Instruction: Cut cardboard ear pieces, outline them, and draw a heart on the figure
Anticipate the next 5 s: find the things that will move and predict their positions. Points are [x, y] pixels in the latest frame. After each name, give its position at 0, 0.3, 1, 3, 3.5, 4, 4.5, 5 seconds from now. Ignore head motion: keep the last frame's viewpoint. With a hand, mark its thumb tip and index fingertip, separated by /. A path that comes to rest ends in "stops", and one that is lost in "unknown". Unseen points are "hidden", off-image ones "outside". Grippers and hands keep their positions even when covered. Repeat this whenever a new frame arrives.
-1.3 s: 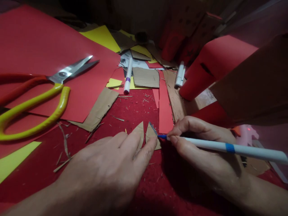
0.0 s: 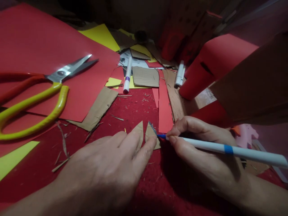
left hand: [133, 154]/[152, 132] [131, 153]/[153, 131] [129, 155]/[153, 131] [133, 153]/[152, 131] [130, 154]/[153, 130] [127, 154]/[153, 132] [128, 154]/[151, 131] [124, 154]/[151, 131]

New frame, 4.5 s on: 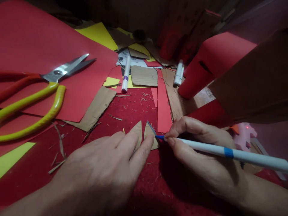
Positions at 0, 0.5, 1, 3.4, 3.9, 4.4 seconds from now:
white marker with blue tip and band: [220, 151] [220, 150] [224, 153] [222, 164] [225, 163] [223, 161]
left hand: [126, 154]/[149, 131] [123, 154]/[150, 130] [127, 152]/[150, 129] [124, 153]/[150, 131] [119, 155]/[149, 130] [121, 156]/[151, 129]
right hand: [171, 141]/[171, 148] [171, 140]/[171, 147] [175, 143]/[174, 150] [169, 146]/[175, 152] [171, 146]/[176, 156] [169, 143]/[176, 152]

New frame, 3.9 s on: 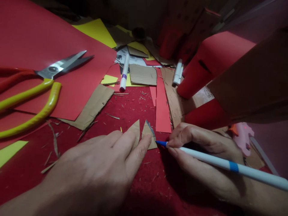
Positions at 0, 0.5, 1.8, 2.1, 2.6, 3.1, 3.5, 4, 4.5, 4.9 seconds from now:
white marker with blue tip and band: [223, 163] [221, 161] [220, 161] [226, 159] [232, 155] [233, 153] [222, 147] [221, 147] [220, 153] [206, 151]
left hand: [116, 155]/[148, 130] [118, 156]/[149, 129] [117, 152]/[148, 128] [117, 152]/[149, 129] [122, 157]/[148, 129] [119, 157]/[148, 131] [125, 156]/[150, 131] [142, 157]/[145, 133] unknown
right hand: [169, 146]/[174, 156] [168, 143]/[174, 152] [168, 144]/[171, 152] [168, 149]/[176, 157] [172, 146]/[179, 153] [172, 146]/[182, 155] [164, 144]/[179, 141] [168, 161]/[184, 143] [169, 153]/[179, 148] [169, 146]/[174, 150]

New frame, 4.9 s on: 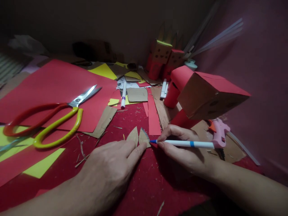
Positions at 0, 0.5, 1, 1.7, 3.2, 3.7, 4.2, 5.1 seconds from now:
white marker with blue tip and band: [182, 143] [183, 141] [184, 142] [186, 143] [187, 144] [190, 144] [190, 145] [185, 146]
left hand: [137, 155]/[150, 141] [133, 152]/[147, 140] [130, 153]/[147, 138] [129, 153]/[148, 138] [131, 156]/[147, 137] [144, 165]/[158, 140] [127, 160]/[148, 142] [126, 160]/[148, 136]

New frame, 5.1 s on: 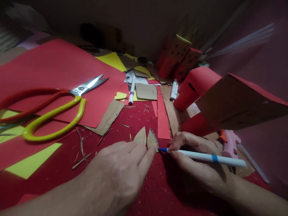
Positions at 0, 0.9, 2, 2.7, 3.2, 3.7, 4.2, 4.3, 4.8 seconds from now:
left hand: [132, 164]/[157, 139] [137, 161]/[157, 137] [133, 164]/[158, 142] [133, 163]/[158, 138] [132, 165]/[159, 140] [134, 163]/[158, 139] [132, 163]/[156, 145] [132, 162]/[156, 146] [137, 163]/[156, 143]

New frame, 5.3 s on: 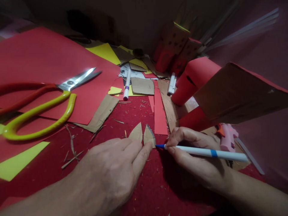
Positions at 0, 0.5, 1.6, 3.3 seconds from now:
left hand: [133, 160]/[154, 133] [133, 162]/[154, 136] [130, 160]/[153, 135] [134, 160]/[153, 149]
right hand: [170, 149]/[171, 153] [167, 148]/[170, 151] [166, 148]/[169, 153] [168, 149]/[175, 148]

